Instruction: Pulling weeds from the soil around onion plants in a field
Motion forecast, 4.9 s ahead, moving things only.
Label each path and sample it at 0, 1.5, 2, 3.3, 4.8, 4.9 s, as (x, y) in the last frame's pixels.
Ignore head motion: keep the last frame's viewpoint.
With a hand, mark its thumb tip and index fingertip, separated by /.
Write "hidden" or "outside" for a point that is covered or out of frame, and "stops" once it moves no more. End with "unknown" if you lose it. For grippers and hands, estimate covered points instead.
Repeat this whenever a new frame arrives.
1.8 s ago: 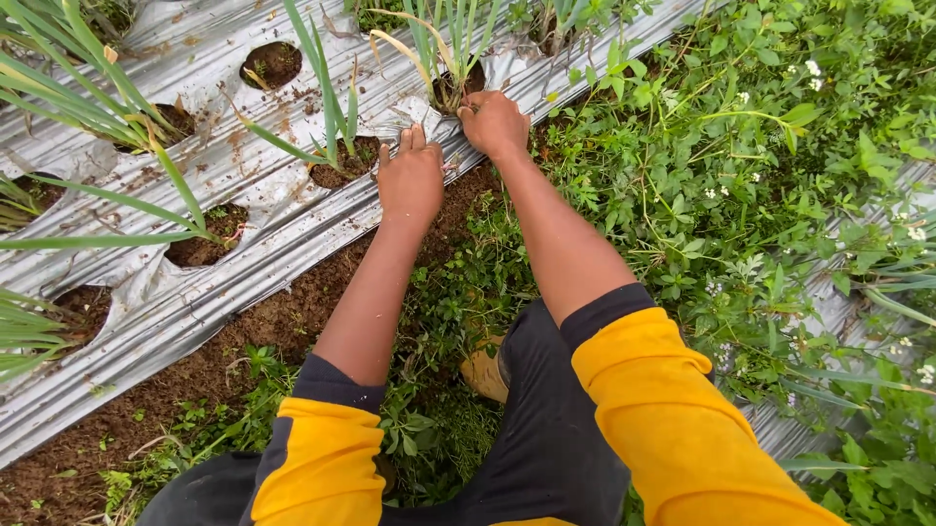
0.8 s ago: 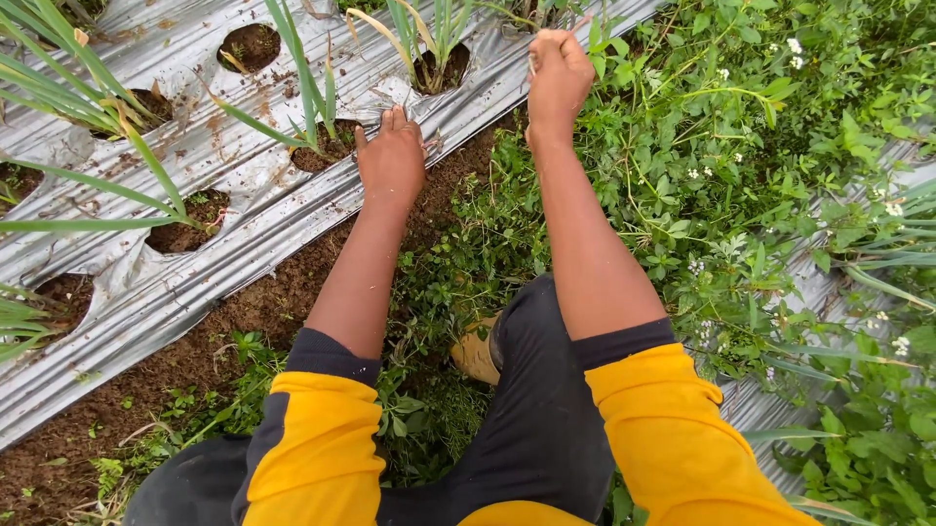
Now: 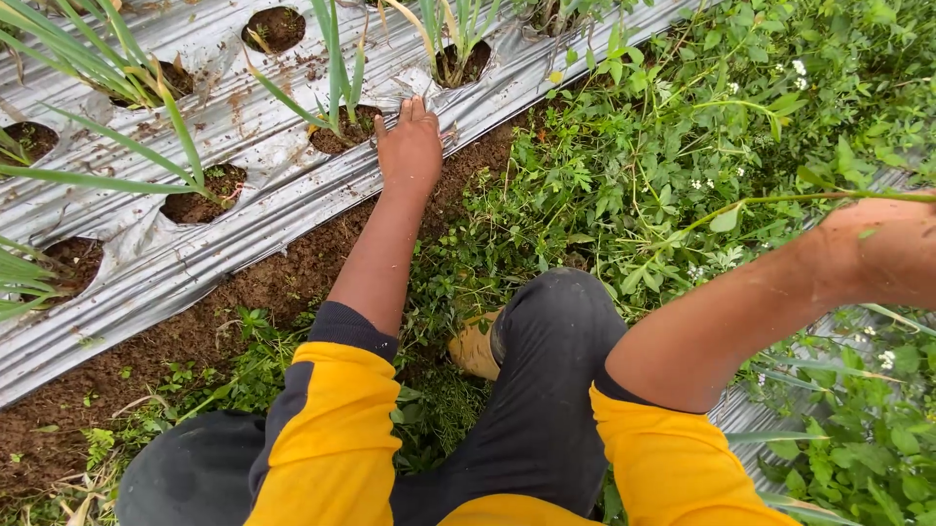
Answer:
dry yellowed onion leaf: (409, 18) (409, 18) (416, 49) (452, 55) (489, 51) (475, 45)
right hand: outside/(921, 103) (491, 58)/(493, 73) (434, 72)/(436, 72) (453, 72)/(449, 84) (496, 40)/(451, 65) (482, 29)/(443, 57)

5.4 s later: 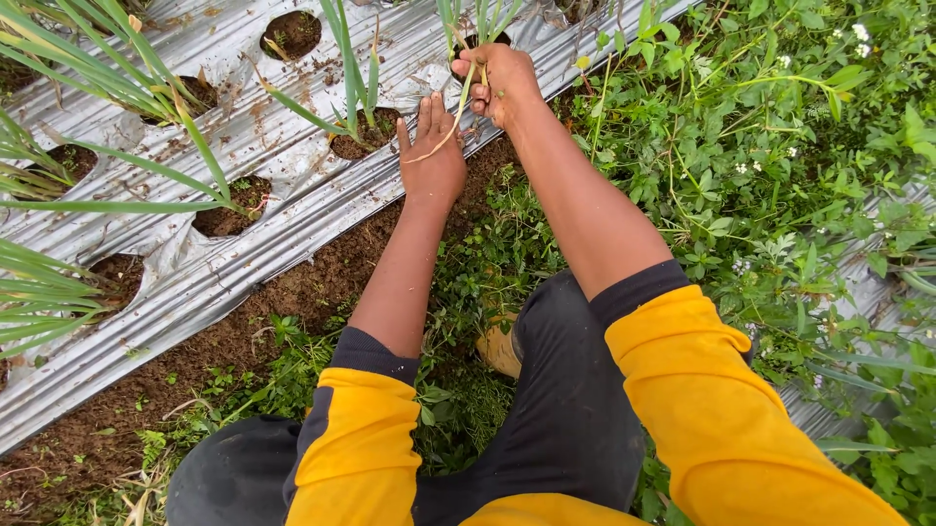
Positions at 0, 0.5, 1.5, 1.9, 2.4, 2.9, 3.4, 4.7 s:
dry yellowed onion leaf: (458, 117) (482, 114) (463, 132) (406, 240) (384, 271) (405, 288) (411, 243) (411, 243)
left hand: (445, 143)/(450, 110) (439, 150)/(448, 111) (439, 171)/(437, 170) (385, 327)/(394, 303) (359, 298)/(353, 269) (408, 354)/(401, 350) (397, 342)/(398, 323) (390, 323)/(392, 309)
right hand: (475, 59)/(459, 57) (486, 53)/(464, 54) (474, 95)/(455, 99) (379, 207)/(360, 200) (367, 262)/(332, 250) (370, 258)/(348, 255) (454, 139)/(442, 142) (486, 120)/(477, 123)

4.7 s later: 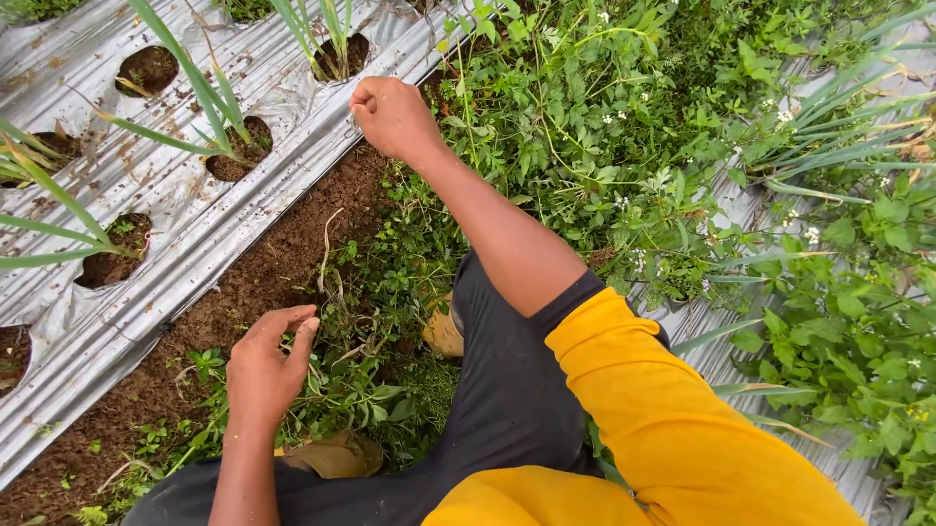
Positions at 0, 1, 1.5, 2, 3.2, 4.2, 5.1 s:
small green weed sprig: hidden hidden (475, 82) (436, 124) hidden hidden hidden
small leafy weed clump: hidden hidden hidden hidden (439, 130) (471, 114) (458, 152)
left hand: (312, 322)/(313, 309) (290, 317)/(272, 292) (244, 344)/(227, 324) (336, 261)/(324, 235) (325, 162)/(297, 129) (335, 164)/(297, 134) (342, 165)/(298, 130)
right hand: (361, 113)/(353, 117) (382, 91)/(374, 97) (449, 110)/(447, 101) (418, 186)/(423, 153) (429, 180)/(434, 188) (466, 136)/(455, 146) (466, 151)/(481, 168)

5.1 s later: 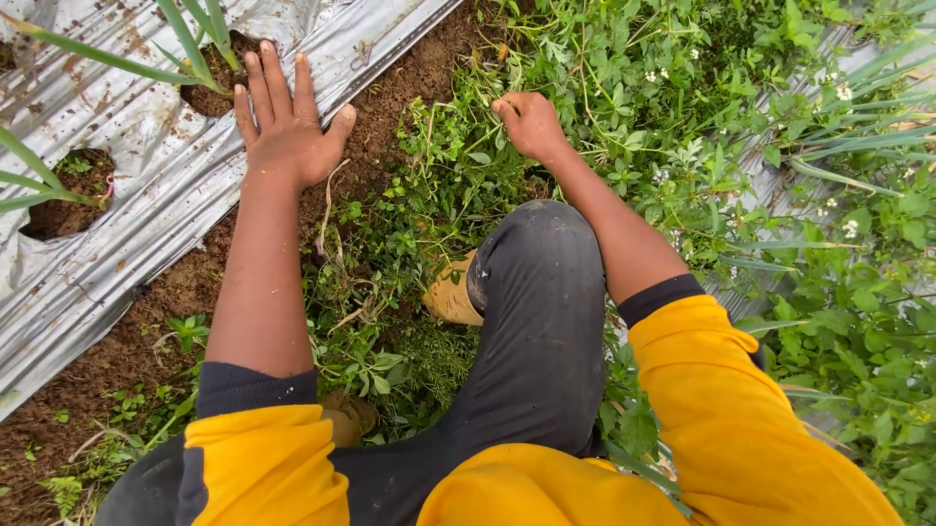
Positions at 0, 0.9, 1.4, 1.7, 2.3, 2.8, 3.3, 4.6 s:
small leafy weed clump: (486, 99) (424, 118) (441, 163) hidden hidden hidden hidden hidden
tall leafy weed bunch: hidden hidden hidden hidden outside outside outside (565, 28)
right hand: (495, 99)/(511, 122) (416, 126)/(446, 109) (478, 183)/(468, 184) (479, 139)/(483, 132) (500, 18)/outside (502, 5)/outside (523, 4)/outside (529, 66)/(510, 64)

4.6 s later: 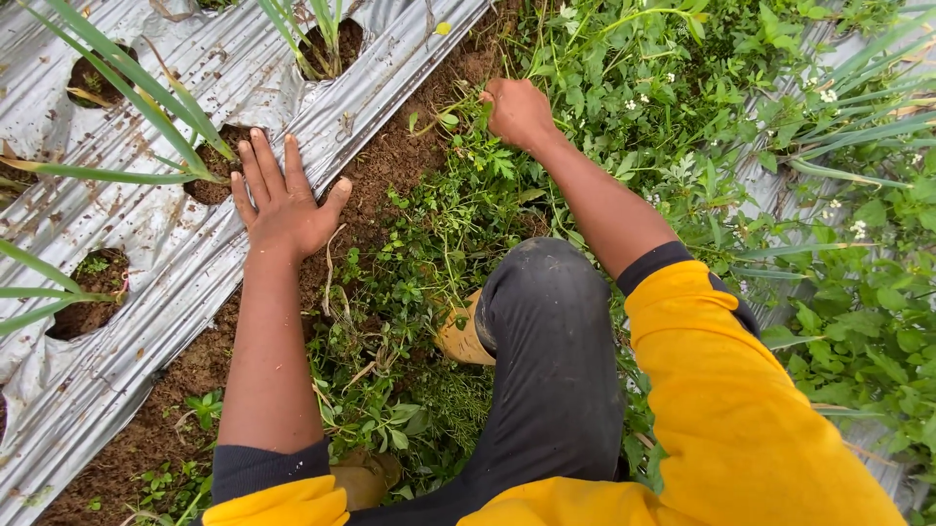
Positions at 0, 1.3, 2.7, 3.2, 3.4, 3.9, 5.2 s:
tall leafy weed bunch: (534, 73) (614, 165) hidden hidden hidden hidden hidden
thin-stemmed weed tuft: hidden hidden (460, 109) (459, 112) (461, 109) (477, 124) hidden
right hand: (505, 112)/(487, 112) (666, 170)/(672, 168) (448, 115)/(461, 134) (452, 119)/(466, 143) (453, 120)/(466, 144) (479, 135)/(489, 164) (458, 110)/(469, 92)

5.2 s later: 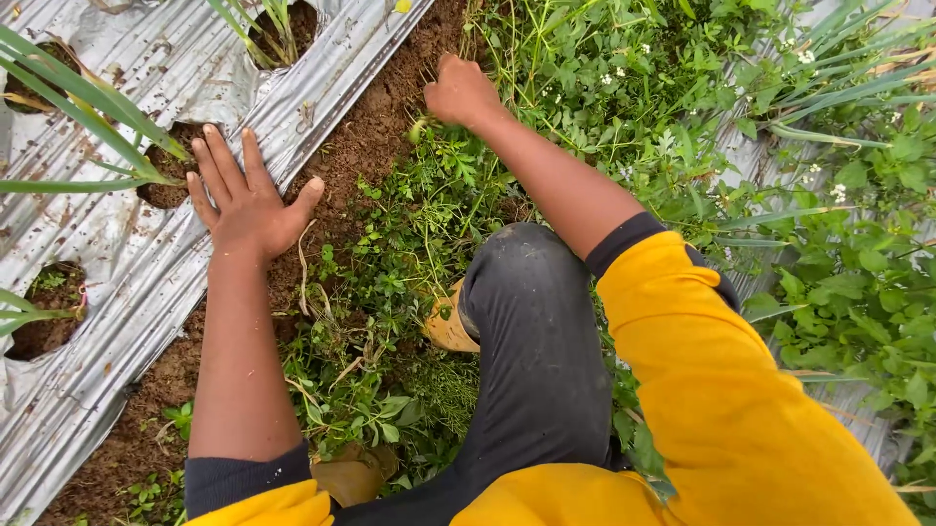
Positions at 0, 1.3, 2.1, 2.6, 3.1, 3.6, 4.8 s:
leafy weed with soil clump: (465, 53) (464, 69) (577, 153) hidden hidden hidden hidden
long weed with brown roots: hidden hidden hidden outside outside outside (557, 78)
right hand: (427, 90)/(438, 70) (447, 87)/(455, 107) (591, 136)/(592, 125) (455, 12)/outside (490, 23)/outside outside/(480, 16) (564, 102)/(569, 76)

